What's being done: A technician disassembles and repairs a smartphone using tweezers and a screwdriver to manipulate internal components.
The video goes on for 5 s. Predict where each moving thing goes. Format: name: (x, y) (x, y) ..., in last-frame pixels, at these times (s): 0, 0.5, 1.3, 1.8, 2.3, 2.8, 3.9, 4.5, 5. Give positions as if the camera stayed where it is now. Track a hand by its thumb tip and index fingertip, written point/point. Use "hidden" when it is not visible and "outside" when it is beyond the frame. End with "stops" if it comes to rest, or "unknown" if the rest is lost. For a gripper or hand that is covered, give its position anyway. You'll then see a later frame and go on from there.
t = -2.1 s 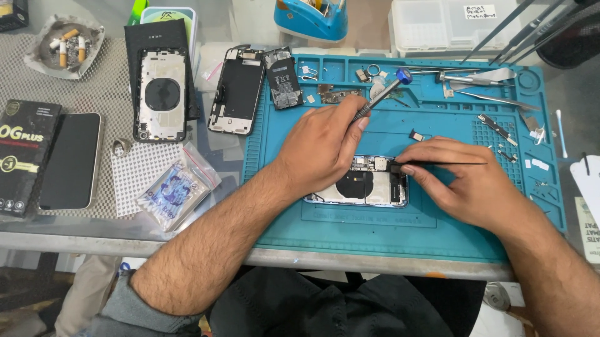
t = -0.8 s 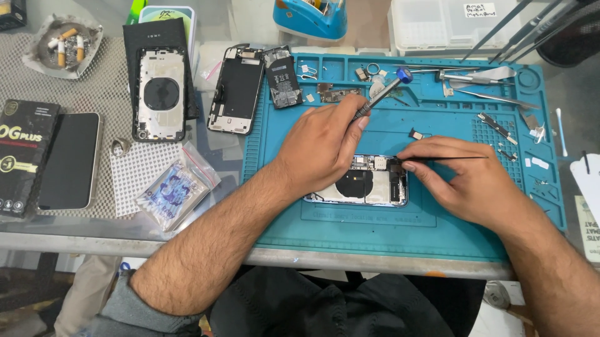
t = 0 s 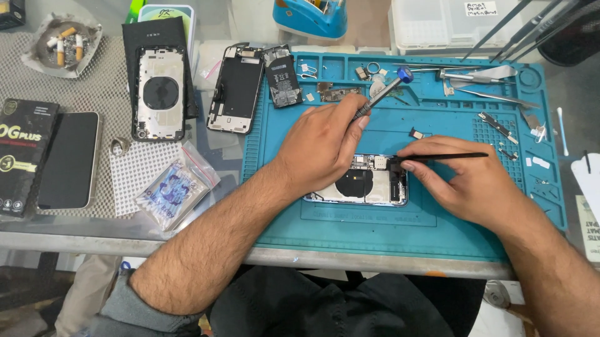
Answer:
silver screwdriver with blue cap: (380, 96) (380, 96) (379, 96) (380, 96) (380, 97) (384, 117) stops
left hand: (363, 121)/(365, 113) (363, 120)/(365, 114) (364, 120)/(365, 113) (363, 121)/(365, 115) (364, 121)/(365, 114) (365, 137)/(359, 138) stops

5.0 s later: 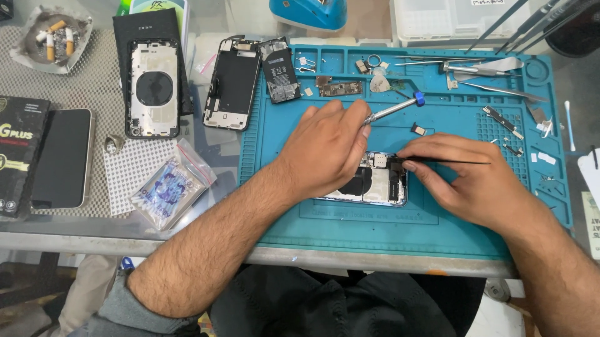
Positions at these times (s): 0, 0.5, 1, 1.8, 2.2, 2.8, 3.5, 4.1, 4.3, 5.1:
silver screwdriver with blue cap: (386, 111) (387, 112) (386, 112) (387, 111) (389, 116) (389, 121) (394, 132) (403, 140) (396, 129) (388, 127)
black tweezers: (444, 161) (444, 162) (445, 158) (446, 171) (452, 204) (471, 194) (472, 177) (448, 200) (429, 178) (410, 189)
left hand: (365, 133)/(359, 134) (364, 132)/(359, 133) (364, 132)/(360, 132) (378, 138)/(360, 134) (391, 168)/(375, 152) (386, 157)/(365, 146) (388, 162)/(370, 149) (388, 167)/(377, 156) (367, 158)/(364, 148) (359, 157)/(359, 145)
right hand: (405, 169)/(400, 154) (405, 169)/(398, 155) (407, 168)/(400, 152) (409, 170)/(405, 158) (408, 181)/(407, 167) (413, 174)/(413, 161) (421, 156)/(410, 150) (397, 171)/(400, 159) (397, 164)/(399, 159) (397, 161)/(396, 162)

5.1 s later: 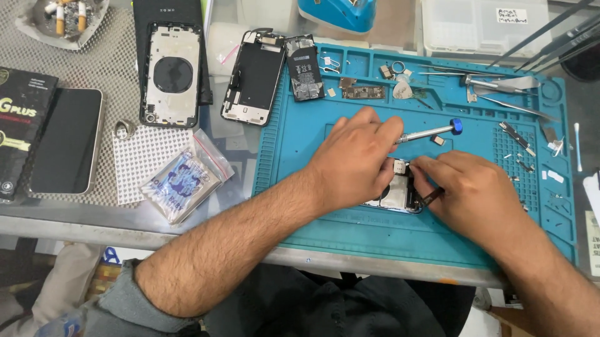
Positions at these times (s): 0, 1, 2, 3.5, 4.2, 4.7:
silver screwdriver with blue cap: (417, 135) (412, 116) (554, 100) (512, 106) (513, 110) (507, 125)
black tweezers: (430, 198) (545, 115) (515, 95) stops
left hand: (383, 162)/(387, 151) (394, 143)/(379, 141) (434, 177)/(426, 130) (386, 222)/(394, 154) (402, 222)/(395, 156) (423, 166)/(429, 142)
right hand: (420, 169)/(418, 169) (523, 131)/(520, 117) (562, 92)/(542, 88) (481, 121)/(549, 67) (485, 128)/(554, 70) (483, 142)/(567, 81)

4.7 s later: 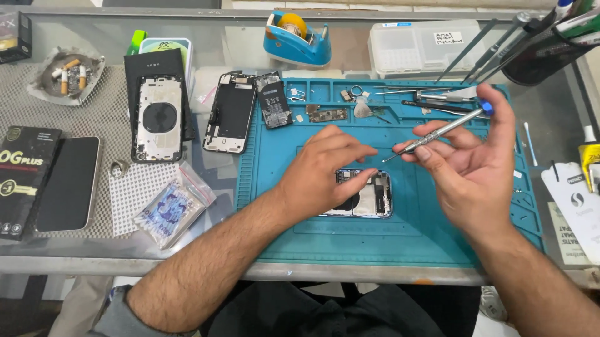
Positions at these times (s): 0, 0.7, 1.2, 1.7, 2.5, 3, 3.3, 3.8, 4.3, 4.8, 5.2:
silver screwdriver with blue cap: (438, 133) (430, 137) (430, 137) (430, 141) (428, 143) (430, 143) (415, 153) (400, 159) (397, 160) (392, 162) (389, 165)
left hand: (377, 175)/(377, 153) (379, 175)/(379, 161) (377, 173)/(377, 163) (376, 172)/(375, 166) (376, 173)/(375, 166) (369, 179)/(369, 166) (362, 187)/(363, 173) (369, 213)/(359, 168) (370, 224)/(358, 171) (367, 229)/(357, 171) (364, 229)/(357, 170)
right hand: (422, 149)/(476, 92) (412, 154)/(464, 96) (413, 154)/(465, 96) (411, 157)/(467, 100) (408, 159)/(462, 108) (410, 160)/(468, 109) (399, 171)/(433, 126) (387, 175)/(411, 136) (385, 177)/(406, 138) (380, 174)/(398, 145) (385, 175)/(393, 145)

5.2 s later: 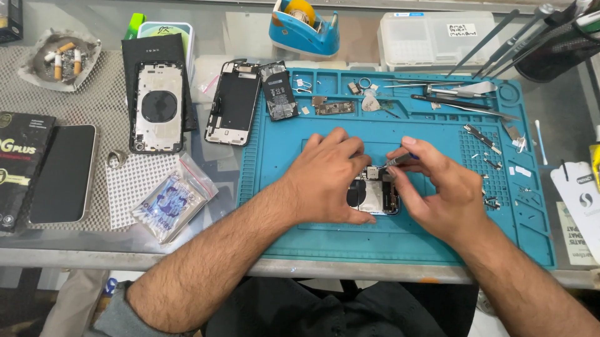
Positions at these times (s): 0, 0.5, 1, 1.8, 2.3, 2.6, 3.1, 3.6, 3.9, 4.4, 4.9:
silver screwdriver with blue cap: (399, 160) (398, 162) (400, 160) (406, 157) (405, 157) (407, 155) (402, 157) (401, 158) (399, 157) (409, 153) (444, 109)
right hand: (394, 171)/(406, 140) (392, 171)/(401, 144) (390, 169)/(404, 142) (397, 169)/(415, 135) (396, 169)/(415, 135) (398, 167)/(420, 132) (394, 168)/(410, 136) (392, 166)/(407, 136) (391, 167)/(406, 135) (398, 169)/(421, 129) (427, 128)/(463, 69)

